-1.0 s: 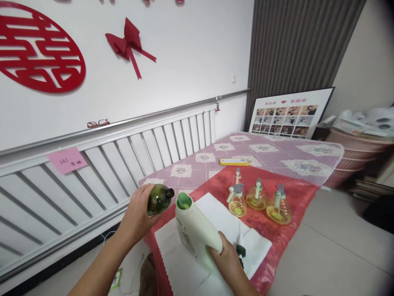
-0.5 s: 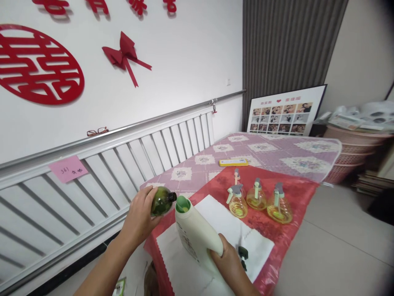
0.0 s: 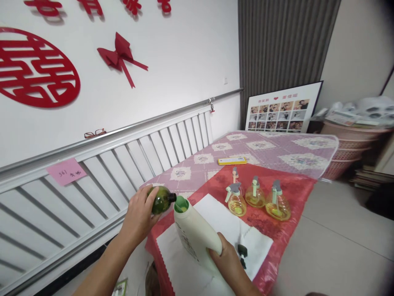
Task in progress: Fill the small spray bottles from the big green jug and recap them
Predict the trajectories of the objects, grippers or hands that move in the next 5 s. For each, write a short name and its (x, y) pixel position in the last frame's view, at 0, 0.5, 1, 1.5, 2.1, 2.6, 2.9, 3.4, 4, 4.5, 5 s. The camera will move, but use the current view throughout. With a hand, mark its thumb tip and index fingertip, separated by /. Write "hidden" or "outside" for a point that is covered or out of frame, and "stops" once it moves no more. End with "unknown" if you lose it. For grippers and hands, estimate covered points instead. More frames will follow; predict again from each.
left hand: (156, 208)/(159, 188) (155, 206)/(161, 188) (154, 205)/(161, 188) (153, 204)/(162, 187) (154, 203)/(162, 187) (152, 203)/(162, 188) stops

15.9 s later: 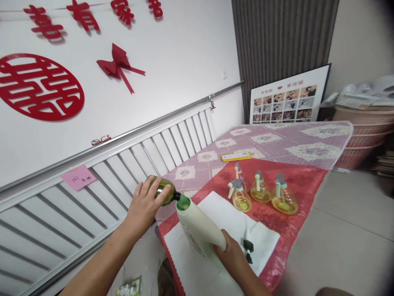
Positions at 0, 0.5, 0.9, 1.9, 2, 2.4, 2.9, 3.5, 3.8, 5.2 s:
dark green spray bottle body: (163, 191) (163, 190) (163, 189) (164, 189) (164, 188) (164, 185) (165, 183) (168, 183) (166, 182) hidden
big pale green jug: (201, 232) (201, 232) (200, 232) (201, 232) (201, 232) (200, 231) (200, 231) (200, 232) (200, 232) (200, 223)
left hand: (155, 196)/(168, 187) (156, 196)/(169, 187) (156, 196)/(170, 187) (159, 194)/(173, 187) (160, 194)/(173, 186) (163, 192)/(176, 187) (170, 192)/(180, 186) (175, 193)/(186, 187) (172, 195)/(184, 187) unknown
right hand: (217, 244)/(216, 242) (217, 244)/(216, 243) (217, 244)/(215, 242) (217, 243)/(215, 243) (217, 243)/(216, 243) (217, 243)/(216, 244) (216, 243)/(215, 243) (216, 243)/(215, 243) (217, 244)/(216, 244) (207, 231)/(209, 226)

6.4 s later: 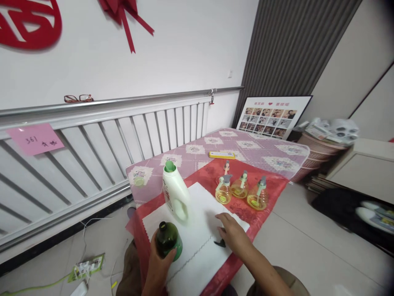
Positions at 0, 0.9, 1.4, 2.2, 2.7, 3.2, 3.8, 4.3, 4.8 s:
dark green spray bottle body: (168, 242) (183, 242) (184, 242) (183, 242) (186, 243) (185, 243) stops
dark green spray trigger head: (221, 241) (220, 230) (213, 206) (185, 223) (186, 228) (187, 230) (185, 227) (182, 228) (182, 230)
left hand: (173, 247)/(159, 229) (187, 257)/(172, 229) (187, 258)/(173, 229) (187, 258)/(175, 229) (188, 260)/(178, 230) (189, 259)/(178, 229) (188, 259)/(174, 228) stops
right hand: (221, 227)/(213, 218) (226, 231)/(216, 223) (209, 211)/(209, 203) (182, 231)/(181, 221) (182, 235)/(181, 225) (182, 236)/(182, 226) (185, 236)/(182, 221) (183, 235)/(179, 223) (184, 238)/(176, 228)

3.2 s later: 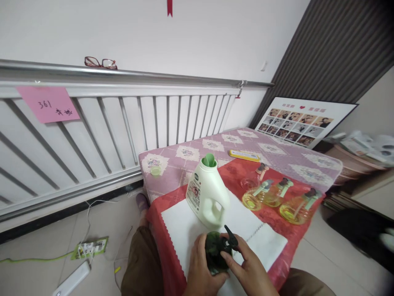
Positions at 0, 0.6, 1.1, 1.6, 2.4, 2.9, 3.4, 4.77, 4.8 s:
dark green spray trigger head: (230, 242) (253, 279) (257, 295) (248, 289) (248, 280) (250, 287) (243, 295) (248, 281) (249, 281)
right hand: (223, 249)/(219, 235) (228, 250)/(221, 229) (228, 250)/(219, 232) (227, 252)/(215, 237) (224, 251)/(218, 238) (228, 249)/(221, 236) (227, 254)/(215, 246) (218, 251)/(219, 237) (217, 251)/(220, 237)

